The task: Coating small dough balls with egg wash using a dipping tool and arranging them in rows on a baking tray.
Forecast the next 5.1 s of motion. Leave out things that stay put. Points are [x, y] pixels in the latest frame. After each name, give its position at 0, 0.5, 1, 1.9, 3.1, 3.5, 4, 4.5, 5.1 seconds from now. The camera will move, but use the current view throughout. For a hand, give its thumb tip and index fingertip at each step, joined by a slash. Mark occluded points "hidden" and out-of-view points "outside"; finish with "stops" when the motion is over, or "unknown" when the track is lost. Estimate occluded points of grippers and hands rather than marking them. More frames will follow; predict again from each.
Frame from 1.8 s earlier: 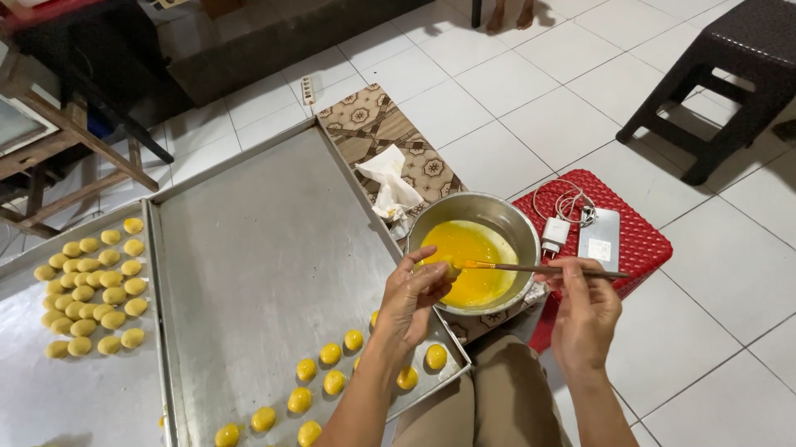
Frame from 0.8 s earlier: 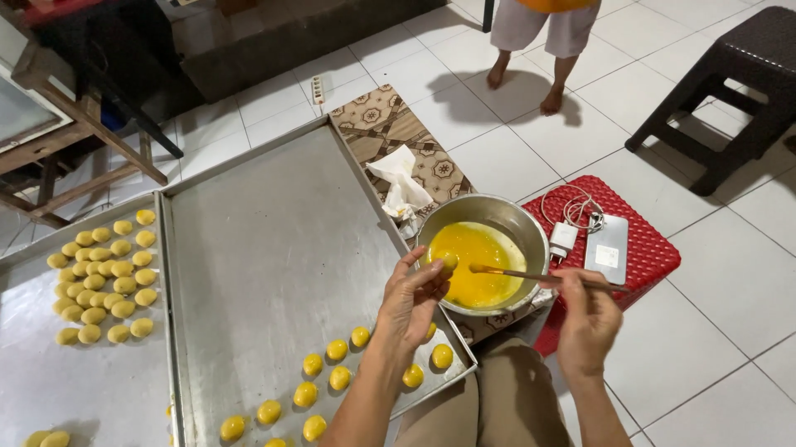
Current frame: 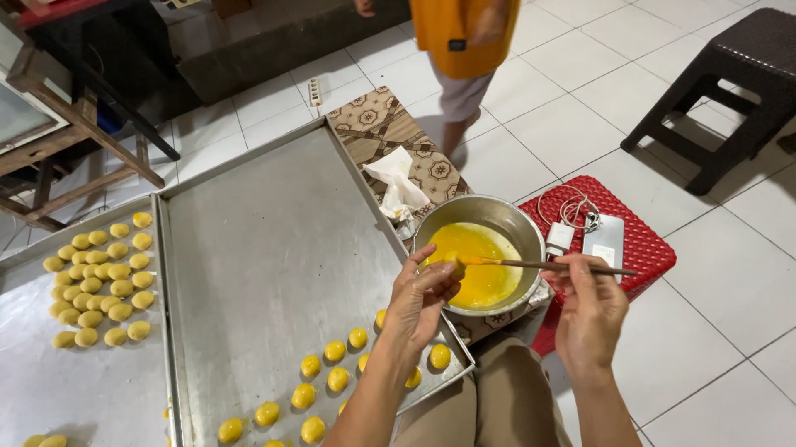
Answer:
thin wooden-handled brush: [545, 264] [545, 271] [553, 271] [562, 271] [535, 263] [537, 264] [531, 267] [538, 266] [544, 266]
yellow dough ball: [453, 269] [449, 267] [454, 271] [378, 289] [271, 373] stops
left hand: [453, 267]/[433, 248] [447, 266]/[430, 248] [450, 275]/[436, 249] [374, 299]/[362, 270] [264, 371]/[257, 341] [313, 373]/[310, 330] [311, 368]/[312, 325] [334, 356]/[338, 318] [349, 352]/[353, 312]
right hand: [575, 265]/[565, 259] [572, 270]/[562, 266] [578, 268]/[567, 264] [593, 269]/[589, 269] [575, 255]/[564, 257] [576, 258]/[564, 259] [576, 262]/[561, 259] [584, 260]/[570, 261] [579, 255]/[569, 260]

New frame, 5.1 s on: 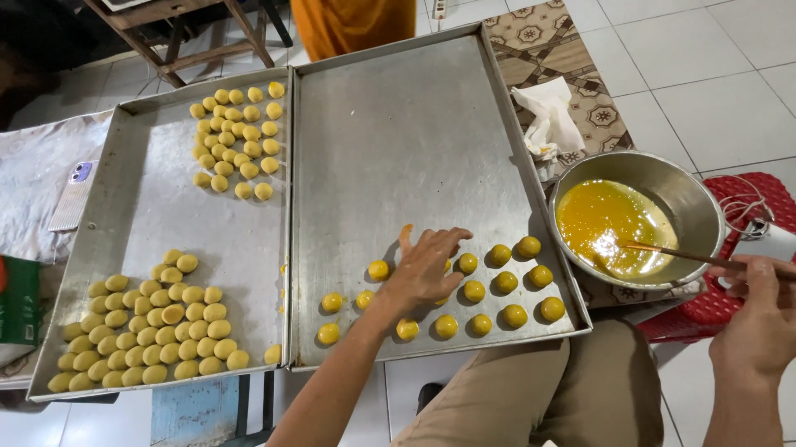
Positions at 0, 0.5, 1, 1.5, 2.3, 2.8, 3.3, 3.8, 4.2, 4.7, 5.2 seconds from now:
thin wooden-handled brush: [706, 258] [695, 257] [683, 253] [684, 252] [662, 246] [644, 241] [681, 224] [684, 229] [683, 255] [734, 260] [728, 257]
yellow dough ball: hidden hidden hidden hidden hidden hidden hidden [199, 237] [387, 206] [585, 230] [620, 236]
left hand: [456, 276]/[469, 240] [467, 271]/[481, 234] [389, 274]/[402, 244] [416, 281]/[423, 244] [277, 225]/[251, 200] [183, 273]/[197, 261] [182, 270]/[193, 250] [210, 243]/[191, 221] [389, 223]/[383, 196] [592, 259]/[589, 216] [626, 260]/[620, 211]
right hand: [765, 259]/[748, 261] [760, 267]/[741, 262] [752, 261]/[729, 259] [753, 263]/[730, 259] unknown

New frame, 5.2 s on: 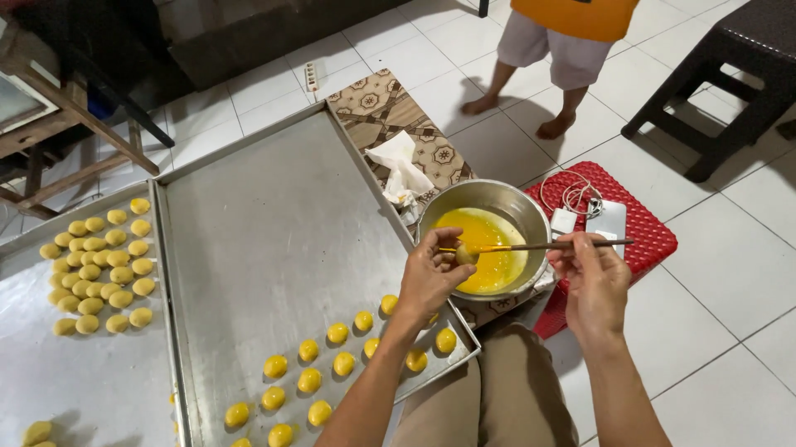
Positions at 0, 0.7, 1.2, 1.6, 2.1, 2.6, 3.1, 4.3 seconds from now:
thin wooden-handled brush: [545, 246] [531, 253] [558, 249] [562, 254] [563, 251] [504, 262] [555, 250] [558, 250]
yellow dough ball: [466, 253] [448, 254] [453, 256] [455, 254] [458, 253] [450, 252] [455, 260] [463, 258]
left hand: [476, 273]/[461, 232] [458, 267]/[436, 231] [465, 269]/[443, 237] [465, 264]/[442, 230] [471, 264]/[448, 233] [457, 263]/[442, 241] [449, 261]/[451, 247] [457, 250]/[466, 244]
right hand: [583, 235]/[564, 240] [535, 252]/[525, 256] [584, 242]/[564, 244] [591, 247]/[571, 248] [591, 248]/[569, 247] [507, 259]/[502, 263] [589, 238]/[567, 242] [585, 237]/[561, 242]

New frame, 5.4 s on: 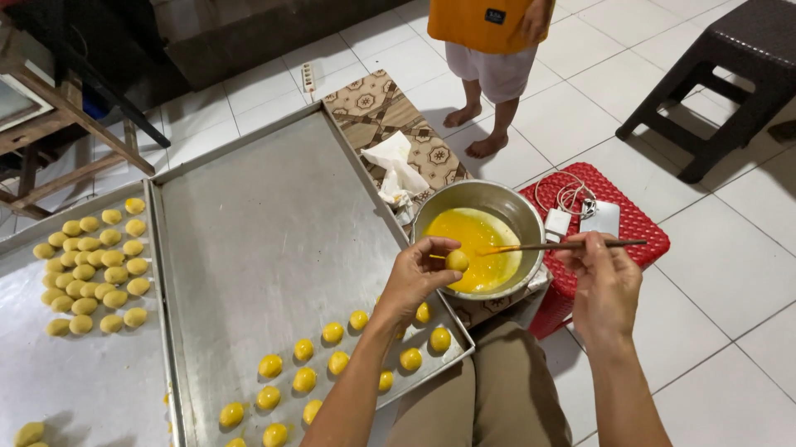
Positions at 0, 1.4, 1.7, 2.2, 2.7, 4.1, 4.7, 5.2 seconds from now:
thin wooden-handled brush: [560, 246] [553, 260] [557, 251] [574, 264] [564, 267] hidden hidden hidden
yellow dough ball: [456, 260] [466, 265] [467, 262] [471, 256] [468, 250] [320, 308] [232, 379] [225, 382]
left hand: [464, 281]/[457, 245] [464, 283]/[458, 241] [463, 282]/[453, 234] [467, 271]/[457, 234] [469, 262]/[460, 236] [332, 319]/[324, 293] [246, 387]/[234, 370] [235, 389]/[224, 364]
right hand: [593, 237]/[574, 240] [588, 253]/[569, 252] [585, 243]/[567, 245] [603, 260]/[584, 260] [590, 268]/[578, 264] unknown

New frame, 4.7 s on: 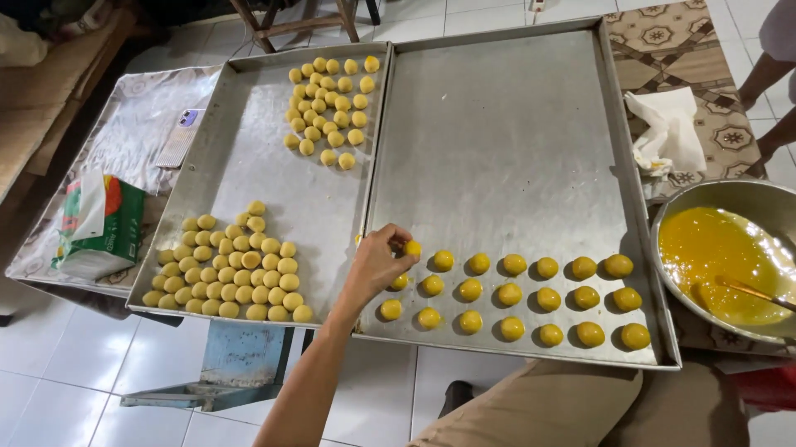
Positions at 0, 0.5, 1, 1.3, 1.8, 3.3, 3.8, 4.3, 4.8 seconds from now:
thin wooden-handled brush: hidden hidden [736, 269] [769, 284] [789, 289] outside outside outside outside
yellow dough ball: [412, 250] [404, 249] [399, 259] stops
yellow dough ball: hidden hidden hidden hidden [302, 229] [743, 269] [723, 266] [734, 270] [722, 264]
left hand: [418, 262]/[412, 243] [408, 259]/[406, 233] [290, 253]/[293, 247] [278, 260]/[283, 243] [310, 234]/[307, 216] [740, 279]/[733, 239] [718, 281]/[715, 237] [729, 282]/[721, 240] [720, 279]/[717, 240]

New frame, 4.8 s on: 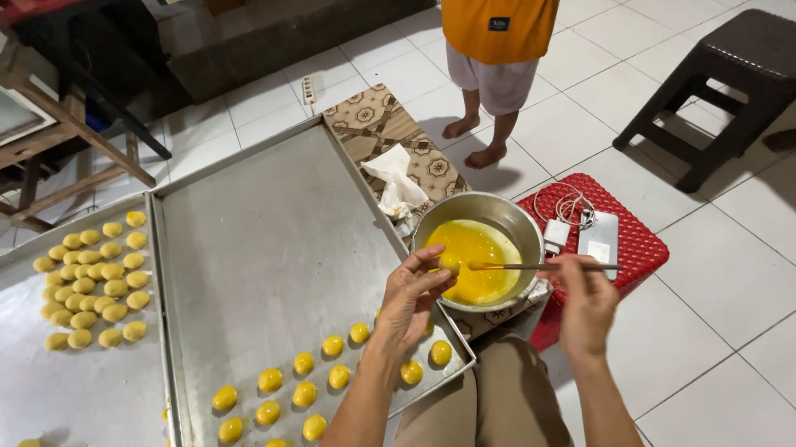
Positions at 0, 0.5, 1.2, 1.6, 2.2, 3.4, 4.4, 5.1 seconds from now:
thin wooden-handled brush: [542, 266] [545, 266] [540, 263] [535, 262] [524, 276] [555, 271] [556, 274] [542, 273]
yellow dough ball: [449, 262] [442, 259] [451, 263] [453, 265] [448, 259] [456, 258] [424, 258] [394, 274]
left hand: [450, 274]/[440, 246] [449, 274]/[437, 240] [460, 278]/[437, 238] [456, 272]/[444, 242] [449, 270]/[431, 238] [455, 262]/[437, 240] [426, 263]/[404, 235] [395, 275]/[376, 249]
right hand: [559, 260]/[545, 262] [570, 261]/[551, 260] [569, 260]/[551, 257] [566, 257]/[549, 256] [531, 272]/[520, 275] [577, 275]/[569, 271] [579, 273]/[571, 270] [558, 269]/[551, 268]

